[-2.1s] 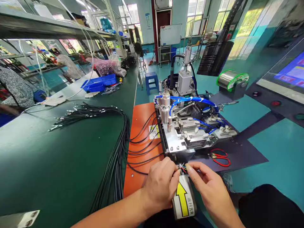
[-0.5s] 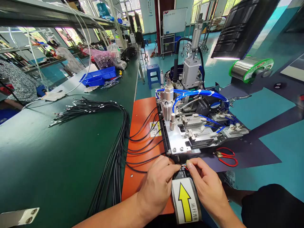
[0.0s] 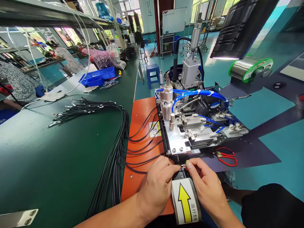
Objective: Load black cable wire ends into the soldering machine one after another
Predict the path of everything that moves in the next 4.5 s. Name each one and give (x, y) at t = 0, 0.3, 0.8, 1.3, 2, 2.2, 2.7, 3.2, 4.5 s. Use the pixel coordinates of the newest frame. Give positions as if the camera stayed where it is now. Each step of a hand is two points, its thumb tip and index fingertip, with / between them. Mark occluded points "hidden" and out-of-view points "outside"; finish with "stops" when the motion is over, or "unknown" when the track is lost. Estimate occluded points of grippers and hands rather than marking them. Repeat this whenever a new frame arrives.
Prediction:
left hand: (176, 172)/(183, 171) (176, 171)/(183, 171) (176, 171)/(183, 171) (177, 172)/(183, 171) (178, 173)/(183, 172) (178, 173)/(183, 173) (178, 174)/(183, 174) (177, 174)/(183, 173) (177, 175)/(180, 177)
right hand: (187, 163)/(184, 167) (188, 164)/(185, 168) (187, 164)/(186, 169) (188, 163)/(186, 170) (187, 162)/(187, 171) (187, 163)/(186, 170) (187, 163)/(186, 167) (187, 163)/(185, 169) (187, 167)/(187, 175)

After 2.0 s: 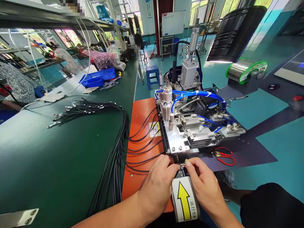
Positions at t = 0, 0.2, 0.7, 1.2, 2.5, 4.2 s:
left hand: (177, 172)/(182, 171) (177, 172)/(182, 172) (177, 172)/(182, 173) (177, 173)/(182, 172) (176, 174)/(179, 176) (169, 175)/(173, 179)

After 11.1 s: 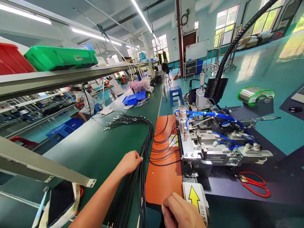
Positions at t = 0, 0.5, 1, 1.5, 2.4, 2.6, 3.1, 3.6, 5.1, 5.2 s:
black cable with stripped wire ends: (143, 158) (144, 151) (163, 151) (159, 161) stops
left hand: (142, 158)/(139, 160) (149, 148)/(144, 149) (184, 190)/(199, 183) (193, 181)/(192, 186) (190, 178)/(187, 184) (190, 178)/(187, 184) (190, 178)/(188, 184) (190, 179)/(188, 184) (191, 182)/(188, 188) (191, 182)/(188, 188)

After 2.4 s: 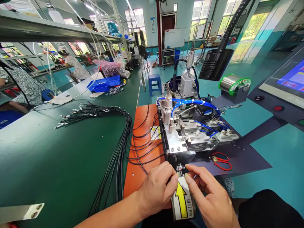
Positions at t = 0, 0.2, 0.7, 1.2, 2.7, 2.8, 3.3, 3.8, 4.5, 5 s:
left hand: (177, 176)/(174, 183) (177, 176)/(174, 183) (177, 176)/(174, 182) (177, 177)/(174, 183) (178, 179)/(174, 186) stops
right hand: (188, 179)/(186, 168) (188, 177)/(186, 168) (188, 178)/(185, 170) (188, 179)/(185, 171) (187, 177)/(185, 179) (186, 178)/(184, 180) (195, 170)/(192, 171) (186, 175)/(185, 183) (186, 176)/(189, 184) (192, 170)/(189, 173)

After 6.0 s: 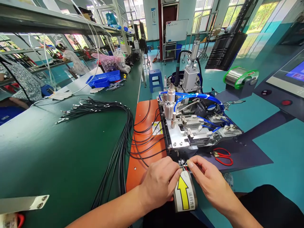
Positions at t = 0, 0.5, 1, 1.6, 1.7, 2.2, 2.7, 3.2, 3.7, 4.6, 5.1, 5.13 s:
left hand: (179, 172)/(178, 174) (174, 166)/(180, 164) (174, 166)/(181, 163) (174, 165)/(180, 163) (174, 165)/(180, 163) (175, 166)/(180, 164) stops
right hand: (188, 161)/(187, 170) (186, 157)/(186, 165) (186, 157)/(186, 164) (186, 157)/(186, 165) (186, 157)/(186, 165) (186, 157)/(185, 164) (188, 157)/(185, 161) (186, 157)/(186, 163) (187, 159)/(187, 165) (184, 163)/(186, 173) (186, 160)/(187, 168) (186, 160)/(187, 168)

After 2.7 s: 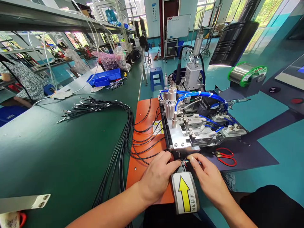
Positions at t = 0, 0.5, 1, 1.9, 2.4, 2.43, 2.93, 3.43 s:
right hand: (190, 158)/(186, 161) (188, 158)/(187, 164) (188, 160)/(188, 166) (186, 165)/(187, 174) (188, 161)/(189, 169) (188, 161)/(189, 169) (190, 160)/(189, 165) (186, 157)/(185, 165)

